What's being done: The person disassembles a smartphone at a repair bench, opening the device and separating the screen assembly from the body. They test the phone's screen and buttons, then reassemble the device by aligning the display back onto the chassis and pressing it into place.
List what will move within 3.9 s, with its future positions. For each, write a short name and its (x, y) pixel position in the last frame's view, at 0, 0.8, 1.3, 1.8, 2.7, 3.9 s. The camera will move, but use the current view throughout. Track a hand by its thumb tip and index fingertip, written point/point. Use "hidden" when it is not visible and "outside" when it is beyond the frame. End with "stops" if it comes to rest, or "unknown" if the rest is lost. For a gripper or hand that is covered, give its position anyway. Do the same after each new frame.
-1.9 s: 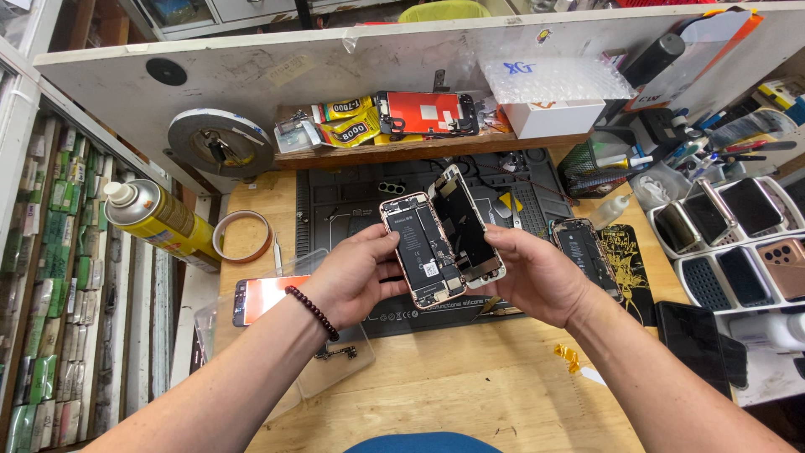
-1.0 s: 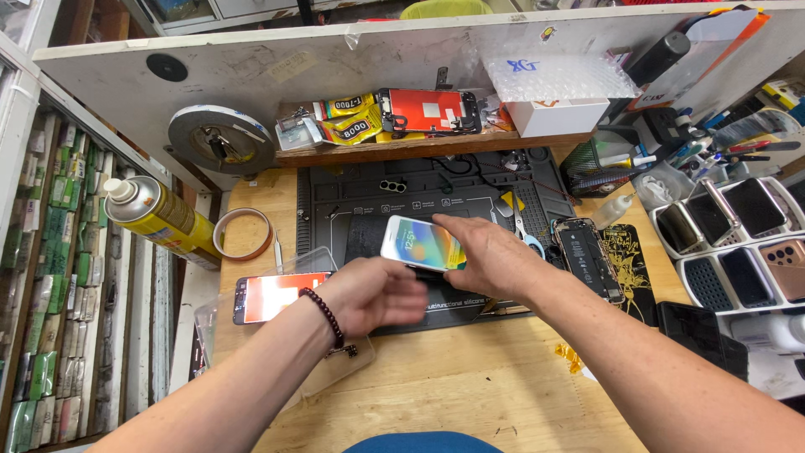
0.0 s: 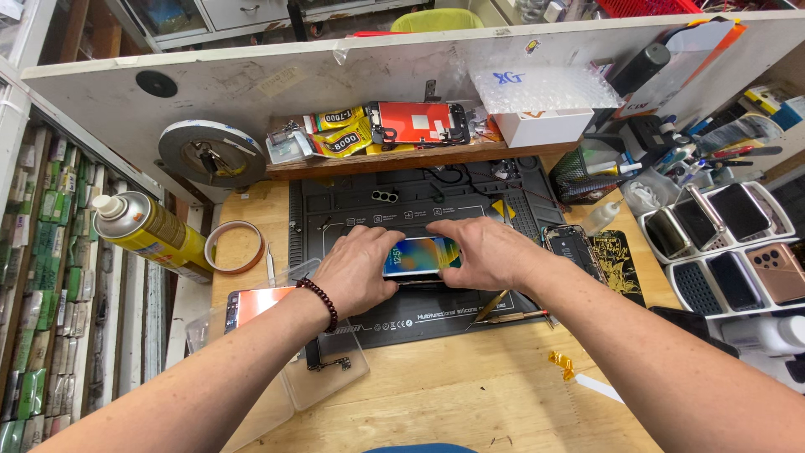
phone chassis with exposed battery: (420, 277) (423, 263) (419, 263) (422, 262) (418, 263) (424, 261)
white-framed phone screen assembly: (420, 255) (419, 223) (424, 219) stops
left hand: (390, 287)/(399, 238) (394, 228)/(400, 226) (398, 224)/(401, 230) stops
right hand: (450, 276)/(437, 227) (463, 273)/(470, 251) (463, 243)/(457, 232) (457, 231)/(454, 233) (452, 250)/(441, 232) (458, 232)/(461, 219)

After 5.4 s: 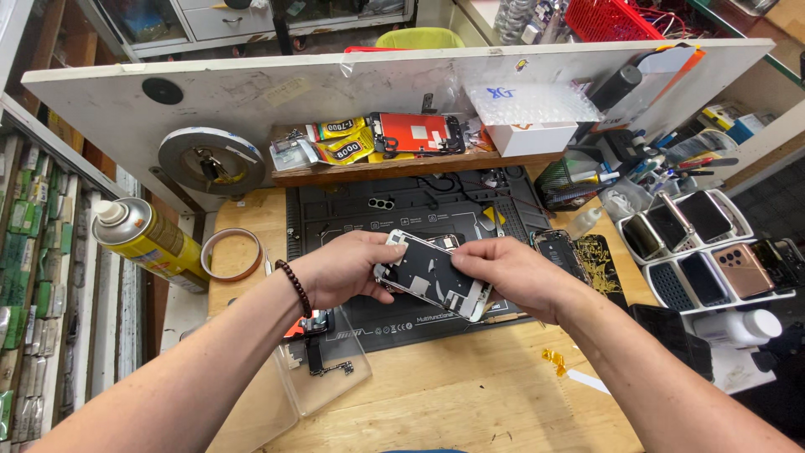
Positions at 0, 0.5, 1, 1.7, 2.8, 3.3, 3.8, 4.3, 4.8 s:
phone chassis with exposed battery: (440, 243) (431, 258) (311, 243) (256, 228) (251, 234) stops
white-framed phone screen assembly: (434, 274) (495, 252) (467, 254) (453, 252) (425, 252) (407, 261) (403, 257) stops
left hand: (404, 247)/(416, 260) (414, 296)/(413, 245) (311, 273)/(286, 240) (278, 258)/(231, 228) (413, 273)/(405, 248) (430, 316)/(417, 248) (425, 312)/(413, 248) (428, 290)/(410, 246) (409, 263)/(403, 257)
right hand: (457, 262)/(444, 273) (523, 247)/(510, 251) (492, 249)/(480, 254) (477, 246)/(467, 250) (442, 263)/(449, 256) (495, 278)/(510, 283) (452, 281)/(454, 273) (429, 260)/(433, 251) (430, 261)/(430, 253)

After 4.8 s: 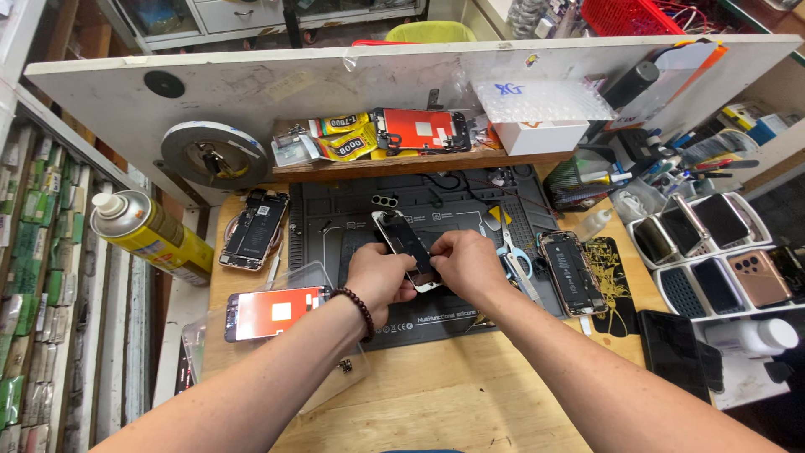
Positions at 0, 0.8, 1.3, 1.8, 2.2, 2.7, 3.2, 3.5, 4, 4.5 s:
white-framed phone screen assembly: (406, 249) (416, 237) (415, 237) (409, 232) stops
left hand: (412, 261)/(407, 255) (425, 275)/(413, 238) (423, 276)/(411, 232) (418, 269)/(407, 238) (417, 271)/(403, 248) stops
right hand: (434, 259)/(434, 251) (434, 278)/(432, 277) (434, 280)/(432, 277) (430, 272)/(428, 267) (428, 275)/(423, 266) stops

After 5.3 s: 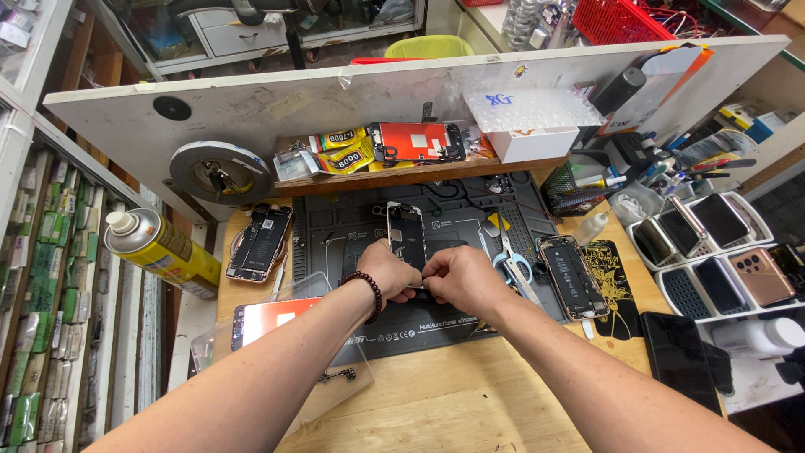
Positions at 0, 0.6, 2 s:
left hand: (420, 282)/(407, 263) (419, 283)/(405, 263) (423, 278)/(426, 262)
right hand: (428, 283)/(426, 280) (428, 283)/(424, 277) (437, 250)/(430, 253)

